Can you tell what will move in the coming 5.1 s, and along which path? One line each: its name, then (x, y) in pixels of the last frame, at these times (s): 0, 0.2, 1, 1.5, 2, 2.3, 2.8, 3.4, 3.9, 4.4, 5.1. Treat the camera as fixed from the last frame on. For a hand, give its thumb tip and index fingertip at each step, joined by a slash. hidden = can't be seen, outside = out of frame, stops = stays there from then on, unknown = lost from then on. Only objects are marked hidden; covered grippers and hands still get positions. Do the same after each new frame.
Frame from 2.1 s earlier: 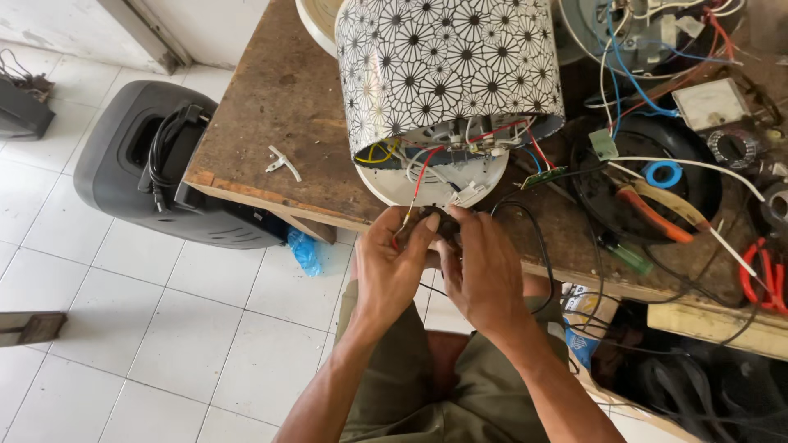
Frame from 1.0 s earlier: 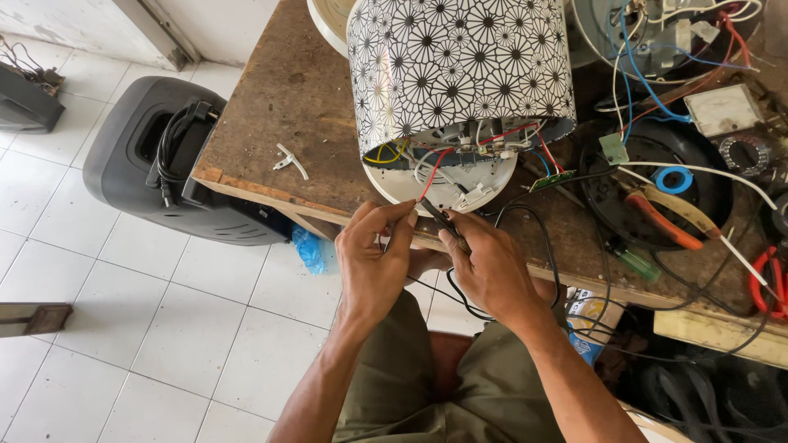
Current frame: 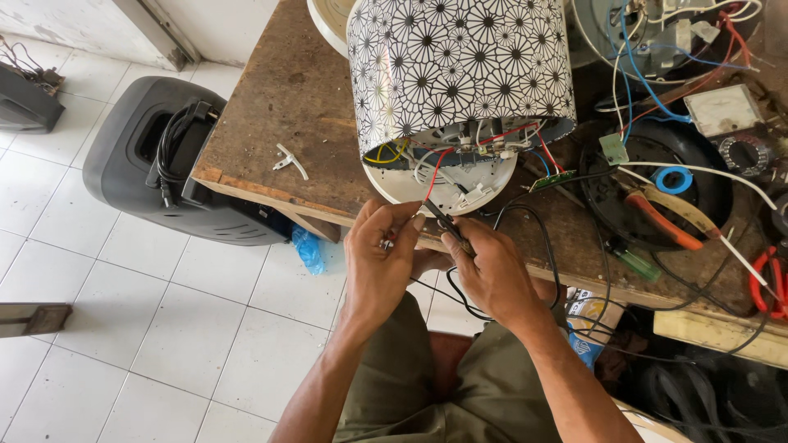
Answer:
left hand: (421, 218)/(420, 205) (430, 221)/(432, 211) (443, 222)/(441, 208) (433, 219)/(434, 210) (426, 218)/(431, 213) (417, 214)/(427, 210) (415, 214)/(427, 211) (409, 270)/(370, 232) (505, 254)/(454, 216) (492, 241)/(462, 224) (404, 244)/(388, 227)
right hand: (442, 228)/(439, 229) (444, 229)/(444, 233) (453, 230)/(451, 231) (455, 232)/(455, 223) (455, 226)/(446, 210) (453, 223)/(445, 204) (442, 225)/(448, 220) (424, 227)/(455, 251) (414, 218)/(432, 237) (409, 216)/(428, 234) (438, 227)/(462, 251)

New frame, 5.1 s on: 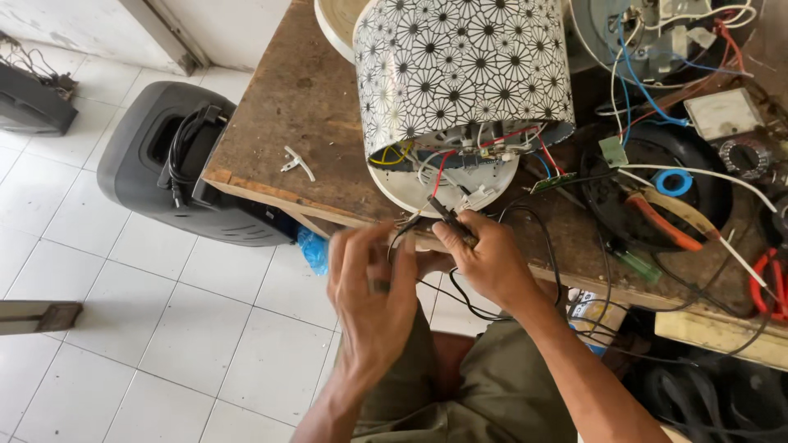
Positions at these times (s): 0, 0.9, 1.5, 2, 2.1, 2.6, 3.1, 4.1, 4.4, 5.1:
short red wire piece with thermal fuse: (399, 231) hidden hidden hidden hidden (418, 221) (410, 248) hidden hidden hidden
left hand: (406, 242)/(391, 225) (429, 217)/(433, 212) (424, 215)/(427, 217) (421, 214)/(428, 215) (421, 212)/(427, 214) (427, 221)/(420, 218) (422, 219)/(423, 224) (417, 216)/(412, 217) (421, 216)/(418, 208) (423, 217)/(424, 206)
right hand: (440, 227)/(463, 251) (450, 217)/(446, 208) (443, 223)/(443, 217) (449, 221)/(450, 218) (448, 221)/(451, 216) (446, 222)/(463, 232) (451, 221)/(467, 230) (456, 220)/(472, 223) (454, 224)/(466, 217) (443, 224)/(444, 212)

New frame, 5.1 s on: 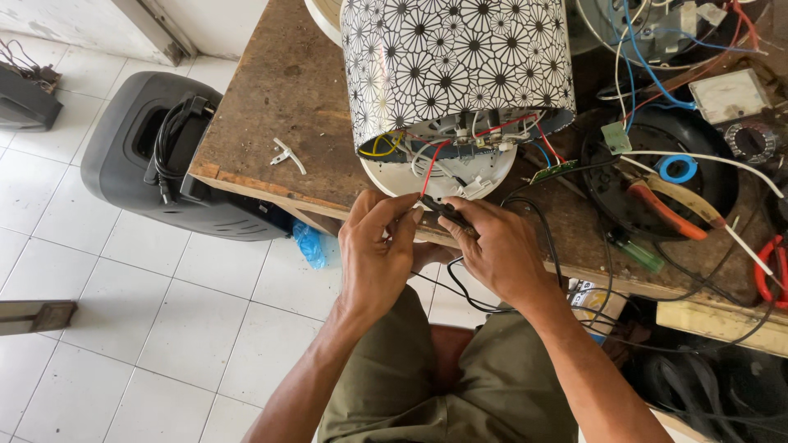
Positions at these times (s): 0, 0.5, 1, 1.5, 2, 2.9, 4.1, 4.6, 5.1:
short red wire piece with thermal fuse: hidden hidden hidden hidden (402, 246) (417, 216) hidden (422, 246) hidden
left hand: (417, 210)/(418, 198) (410, 211)/(416, 198) (426, 212)/(424, 219) (426, 216)/(409, 208) (417, 210)/(424, 221) (430, 218)/(418, 212) (424, 213)/(427, 231) (426, 213)/(431, 227) (419, 211)/(417, 216)
right hand: (439, 216)/(440, 203) (438, 217)/(447, 211) (448, 214)/(464, 216) (442, 214)/(461, 218) (444, 212)/(457, 214) (454, 214)/(460, 215) (454, 215)/(465, 214) (447, 215)/(457, 214) (441, 213)/(454, 212)

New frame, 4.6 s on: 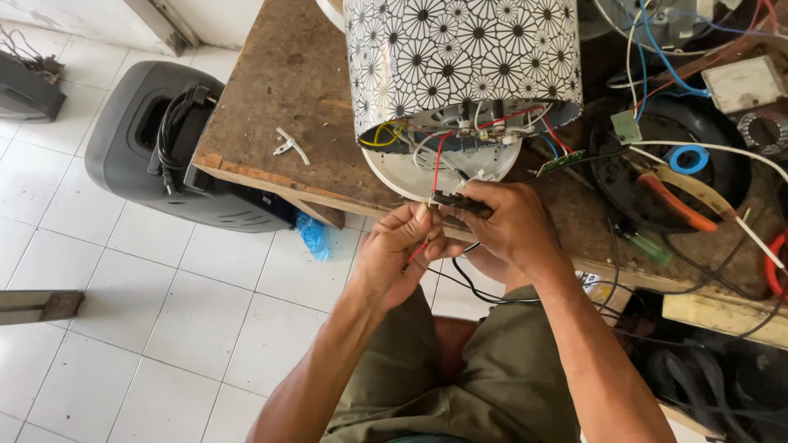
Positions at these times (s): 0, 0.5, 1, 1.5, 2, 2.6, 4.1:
left hand: (429, 208)/(434, 222) (422, 205)/(420, 210) (424, 209)/(424, 203) (422, 208)/(422, 201) (416, 205)/(420, 200) (415, 202)/(420, 202) (431, 210)/(436, 221)
right hand: (450, 210)/(460, 208) (444, 207)/(458, 206) (446, 212)/(454, 213) (448, 209)/(451, 208) (445, 211)/(451, 202) (446, 210)/(460, 210) (446, 211)/(465, 226)

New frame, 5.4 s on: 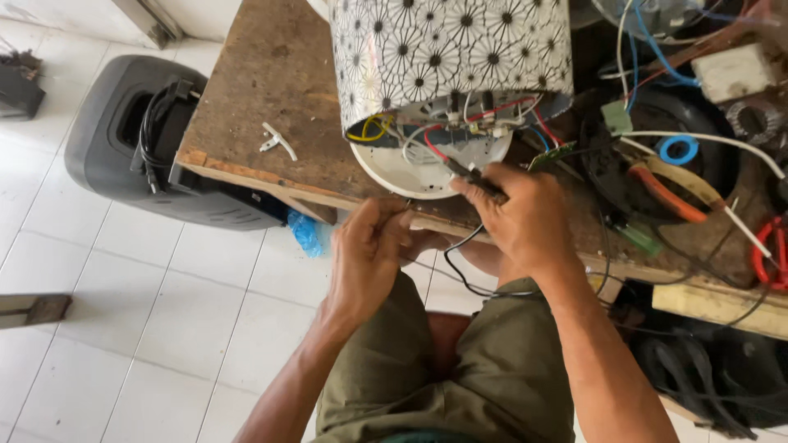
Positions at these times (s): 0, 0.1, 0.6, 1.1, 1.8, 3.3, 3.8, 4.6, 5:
dark metal pliers: (481, 183) (482, 191) (458, 217) (453, 219) (516, 238) (540, 206) (538, 199) (538, 197) (555, 204)
short red wire piece with thermal fuse: (405, 208) (413, 213) (412, 194) (413, 214) (414, 243) hidden (316, 206) (319, 152) (319, 152)
left hand: (407, 213)/(405, 213) (413, 217)/(418, 211) (410, 194)/(413, 188) (437, 173)/(442, 175) (430, 165)/(438, 178) (440, 174)/(445, 186) (300, 183)/(315, 175) (277, 188)/(278, 168) (391, 282)/(380, 253)
right hand: (457, 184)/(483, 201) (454, 192)/(485, 212) (425, 218)/(440, 252) (431, 223)/(435, 262) (493, 247)/(480, 259) (531, 211)/(548, 179) (533, 208)/(547, 181) (532, 207)/(544, 183) (538, 233)/(557, 204)

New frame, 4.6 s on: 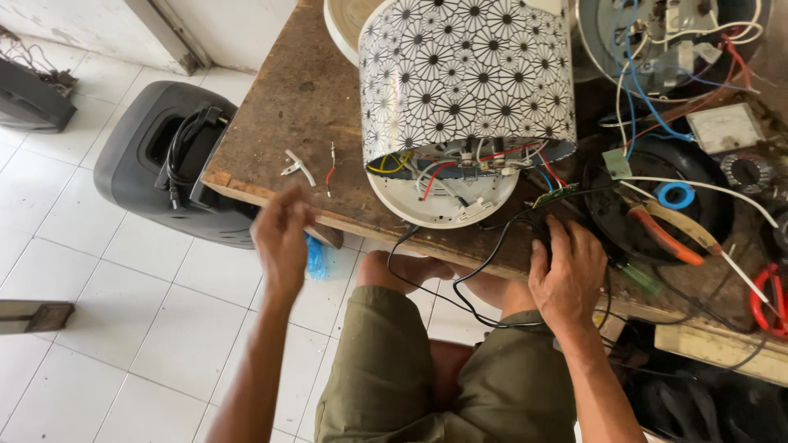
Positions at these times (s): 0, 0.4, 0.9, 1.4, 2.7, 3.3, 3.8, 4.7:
dark metal pliers: (543, 229) (560, 237) (583, 248) stops
small clear zip bag: hidden outside outside outside outside (678, 252) (514, 275) (515, 294)
left hand: (297, 207)/(298, 188) (396, 304)/(388, 275) (405, 314)/(398, 283) (403, 310)/(396, 284) (399, 309)/(395, 286) (518, 310)/(516, 312) (490, 266)/(491, 269) (508, 276)/(508, 282)
right hand: (537, 239)/(549, 216) (543, 263)/(561, 237) (606, 320)/(599, 302) outside outside (721, 244)/(731, 234) (557, 279)/(551, 266) (529, 258)/(526, 260)

